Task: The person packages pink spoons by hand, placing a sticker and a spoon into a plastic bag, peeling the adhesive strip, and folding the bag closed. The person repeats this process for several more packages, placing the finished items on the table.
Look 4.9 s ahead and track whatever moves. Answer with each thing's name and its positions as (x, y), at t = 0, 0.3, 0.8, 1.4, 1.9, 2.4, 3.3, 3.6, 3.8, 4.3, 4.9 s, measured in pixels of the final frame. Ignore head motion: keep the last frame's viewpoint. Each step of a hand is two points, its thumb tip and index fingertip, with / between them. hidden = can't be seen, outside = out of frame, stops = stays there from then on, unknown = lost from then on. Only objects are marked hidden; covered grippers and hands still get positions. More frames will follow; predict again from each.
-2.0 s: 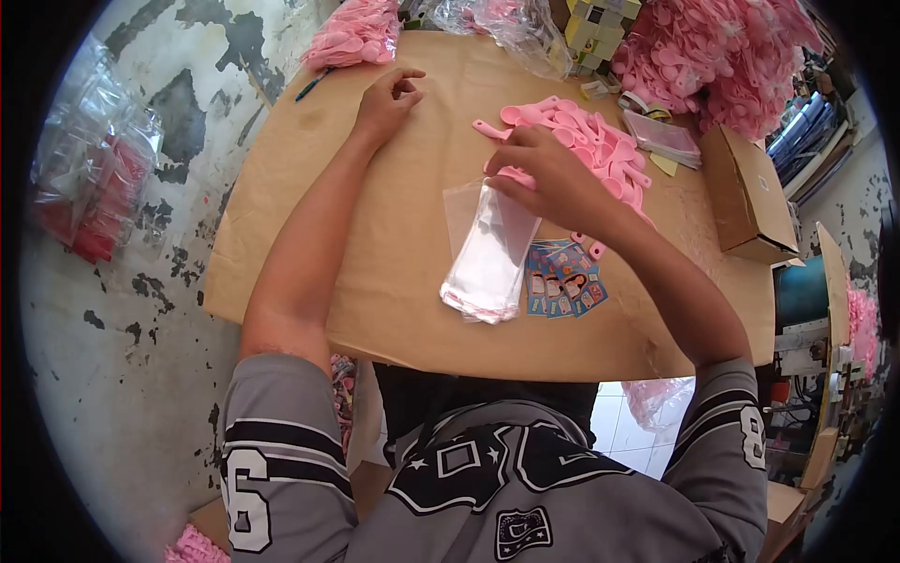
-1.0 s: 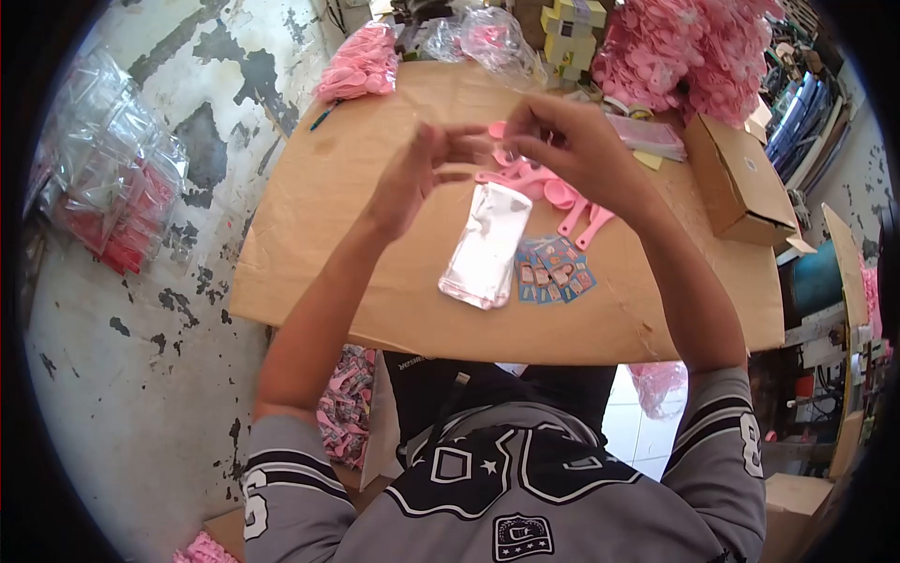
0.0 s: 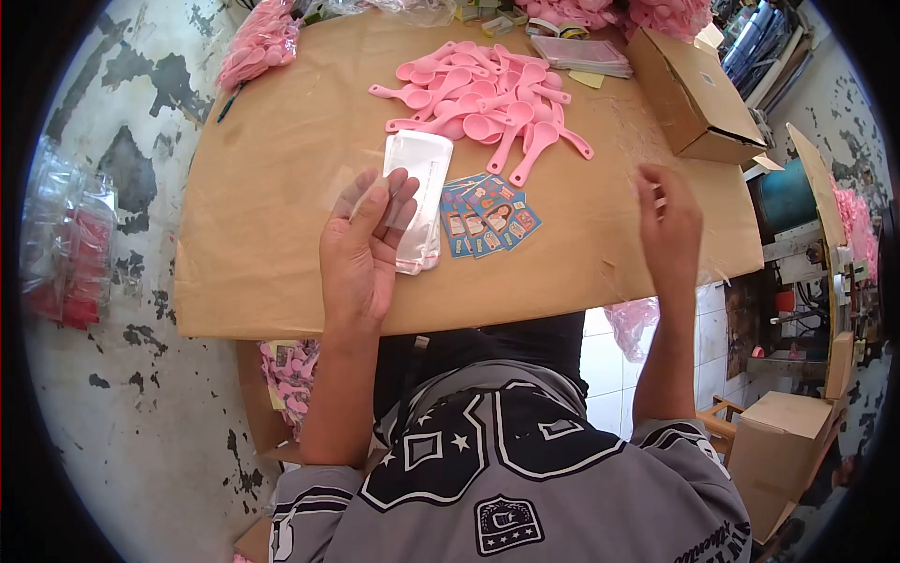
clear plastic bag: (373, 200) (354, 186) (396, 191) (415, 202) (430, 209) (437, 210) (384, 230) (342, 233) (336, 234) (308, 217) (389, 217)
blue sticker card: (515, 220) (501, 208) (520, 198) (480, 196) (465, 212) (427, 211) (377, 227) (329, 233) (321, 233) (296, 220) (369, 212)
pink plastic spoon: hidden hidden hidden hidden hidden hidden (528, 150) (528, 150) (541, 138) (560, 175) (416, 237)
left hand: (373, 190)/(377, 174) (385, 189)/(385, 173) (390, 183)/(395, 169) (404, 189)/(405, 171) (421, 197)/(422, 179) (452, 213)/(442, 182) (367, 192)/(372, 157) (296, 200)/(314, 176) (275, 210)/(299, 179) (240, 221)/(269, 175) (318, 196)/(358, 150)
right hand: (636, 185)/(637, 176) (504, 227)/(526, 193) (520, 214)/(524, 211) (520, 209)/(511, 202) (505, 208)/(503, 200) (473, 212)/(471, 202) (447, 258)/(456, 233) (539, 173)/(537, 167) (545, 178)/(546, 165) (576, 197)/(581, 188) (488, 254)/(482, 231)

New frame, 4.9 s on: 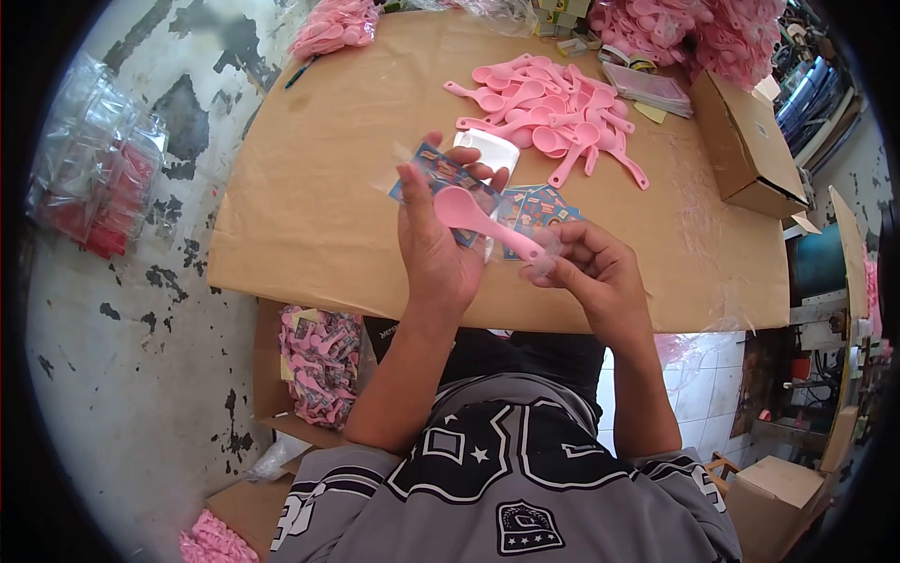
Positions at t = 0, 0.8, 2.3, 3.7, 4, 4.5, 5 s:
clear plastic bag: (457, 204) (474, 227) (500, 262) (463, 228) (345, 174) (335, 172) (335, 172)
blue sticker card: (443, 193) (468, 215) (500, 264) (464, 231) (349, 178) (339, 176) (339, 176)
pink plastic spoon: (485, 225) (467, 197) hidden hidden (337, 167) stops
clear plastic bag: hidden hidden hidden hidden (466, 195) (469, 189) (451, 184)
blue sticker card: (546, 214) (546, 214) (546, 214) (546, 214) (549, 222) (569, 209) (552, 201)
left hand: (394, 168)/(437, 135) (461, 162)/(496, 151) (509, 232)/(507, 201) (438, 219)/(437, 191) (354, 206)/(356, 183) (447, 191)/(431, 197) (424, 190)/(421, 187)
right hand: (544, 258)/(541, 236) (540, 242)/(516, 218) (655, 156)/(660, 144) (576, 198)/(579, 163) (571, 234)/(585, 203) (579, 224)/(582, 227) (569, 211)/(565, 213)

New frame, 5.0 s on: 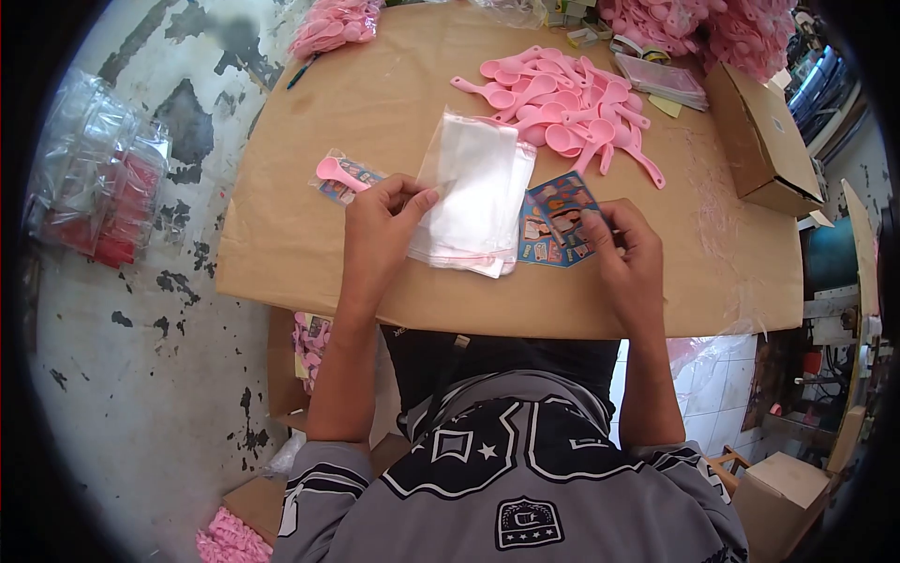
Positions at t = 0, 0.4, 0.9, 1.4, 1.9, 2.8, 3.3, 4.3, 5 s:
clear plastic bag: (461, 190) (378, 181) (435, 184) (482, 208) (479, 194) (463, 224) (379, 221) (489, 224) (507, 255)
blue sticker card: (568, 210) (466, 252) (518, 212) (523, 220) (489, 199) (458, 219) (381, 217) (478, 217) (498, 231)
pink plastic spoon: (641, 158) (641, 158) (641, 158) (641, 158) (641, 158) (641, 158) (633, 155) (472, 206) (487, 220)
left hand: (433, 195)/(430, 192) (369, 172)/(378, 167) (439, 181)/(445, 164) (486, 198)/(489, 180) (500, 218)/(494, 178) (451, 185)/(464, 156) (337, 187)/(367, 159) (444, 180)/(489, 157) (483, 181)/(532, 169)
right hand: (585, 218)/(580, 219) (486, 251)/(484, 236) (544, 218)/(533, 213) (556, 233)/(550, 220) (523, 218)/(518, 209) (512, 266)/(512, 247) (651, 183)/(654, 159) (526, 253)/(554, 231) (535, 260)/(498, 241)

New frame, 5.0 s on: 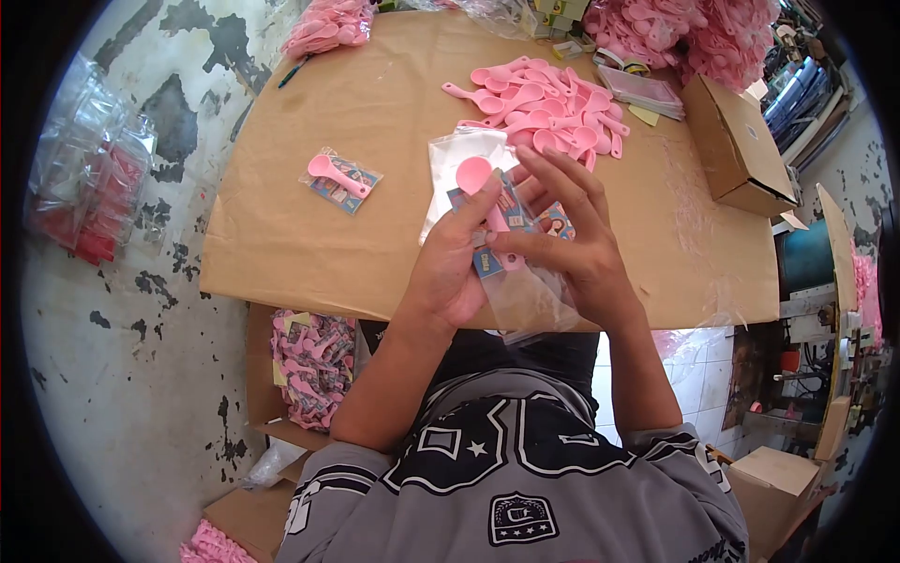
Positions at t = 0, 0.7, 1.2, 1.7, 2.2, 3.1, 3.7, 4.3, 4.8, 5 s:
clear plastic bag: (506, 242) (521, 247) (529, 267) (512, 250) (534, 243) (527, 253) (393, 151) (331, 146) stops
blue sticker card: (495, 222) (518, 255) (526, 277) (512, 251) (534, 244) (527, 253) (390, 153) (334, 149) stops
pink plastic spoon: (489, 208) (530, 216) (544, 246) (521, 214) (537, 211) (529, 210) (385, 149) (325, 145) stops
left hand: (483, 175)/(526, 167) (531, 224)/(520, 174) (540, 256)/(532, 189) (521, 223)/(522, 204) (520, 222)/(526, 196) (502, 215)/(494, 180) (366, 176)/(381, 145) (329, 182)/(332, 164) (449, 204)/(420, 212) (433, 190)/(421, 201)
right hand: (530, 249)/(499, 228) (575, 203)/(595, 166) (564, 192)/(567, 173) (671, 195)/(673, 185) (566, 218)/(558, 208) (560, 222)/(557, 193) (671, 207)/(675, 173) (694, 210)/(676, 183) (572, 231)/(592, 213) (549, 243)/(576, 214)

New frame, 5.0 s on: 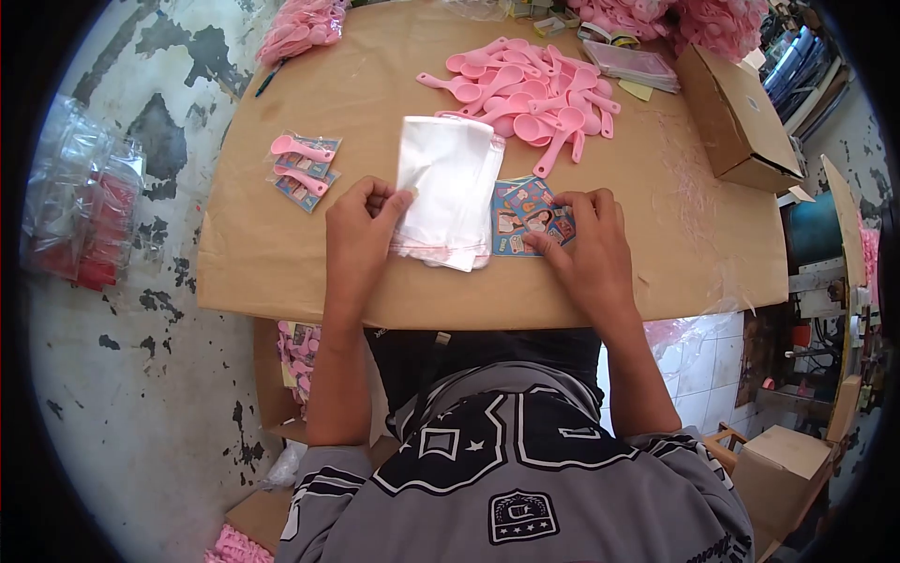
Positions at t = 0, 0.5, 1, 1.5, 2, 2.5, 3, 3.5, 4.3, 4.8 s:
clear plastic bag: (440, 187) (402, 169) (370, 172) (398, 181) (331, 160) (402, 199) (413, 188) (413, 190) (471, 203) (477, 216)
blue sticker card: (543, 220) (556, 215) (553, 220) (550, 190) (483, 208) (500, 203) (519, 201) (523, 207) (487, 203) (466, 220)
left hand: (408, 190)/(398, 202) (380, 180)/(384, 184) (359, 178)/(361, 190) (387, 186)/(391, 197) (338, 181)/(343, 174) (418, 189)/(415, 178) (428, 186)/(419, 168) (426, 188)/(418, 172) (476, 206)/(469, 188) (451, 204)/(433, 140)
right hand: (535, 236)/(564, 203) (556, 235)/(562, 206) (566, 230)/(578, 207) (548, 204)/(548, 202) (487, 221)/(490, 205) (516, 207)/(508, 200) (532, 211)/(525, 195) (533, 219)/(527, 210) (534, 213)/(536, 200) (505, 222)/(501, 213)

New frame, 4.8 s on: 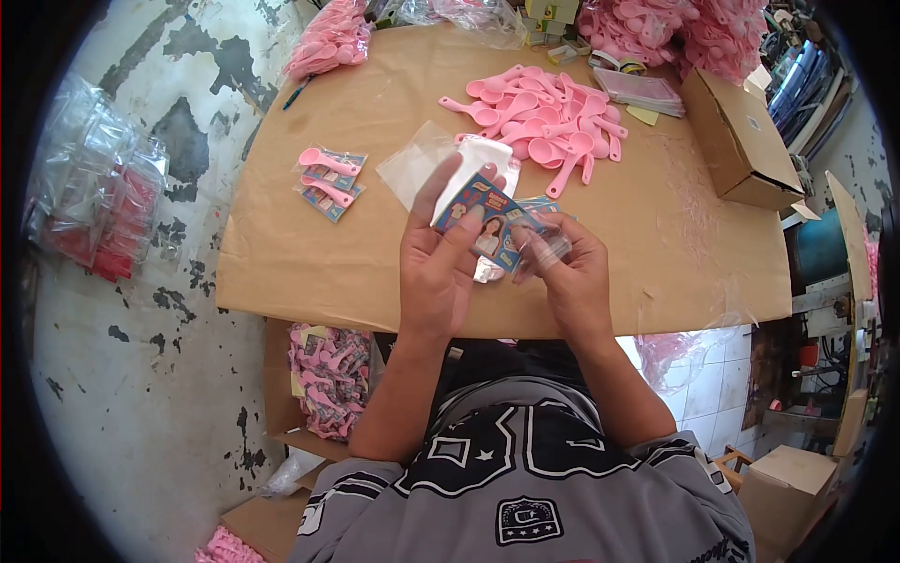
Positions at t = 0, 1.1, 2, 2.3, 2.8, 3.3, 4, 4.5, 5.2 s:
clear plastic bag: (495, 228) (408, 235) (398, 219) (433, 224) (455, 232) (448, 238) (537, 256) (531, 297) (461, 273)
blue sticker card: (488, 225) (399, 232) (386, 216) (416, 216) (445, 226) (436, 229) (537, 256) (531, 300) (464, 286)
pink plastic spoon: (570, 162) (570, 162) (547, 253) (493, 245) (440, 214) (428, 218) (563, 224) (539, 258) (458, 240)
left hand: (474, 214)/(458, 158) (374, 196)/(391, 181) (341, 191)/(363, 163) (372, 189)/(406, 155) (402, 190)/(448, 165) (409, 188)/(444, 172) (454, 214)/(493, 189) (537, 259)/(536, 227) (453, 242)/(448, 208)
right hand: (520, 233)/(517, 226) (572, 193)/(568, 177) (564, 270)/(555, 257) (527, 257)/(520, 243) (499, 261)/(516, 239) (551, 294)/(544, 271) (550, 263)/(548, 222) (541, 288)/(559, 214) (489, 336)/(486, 318)

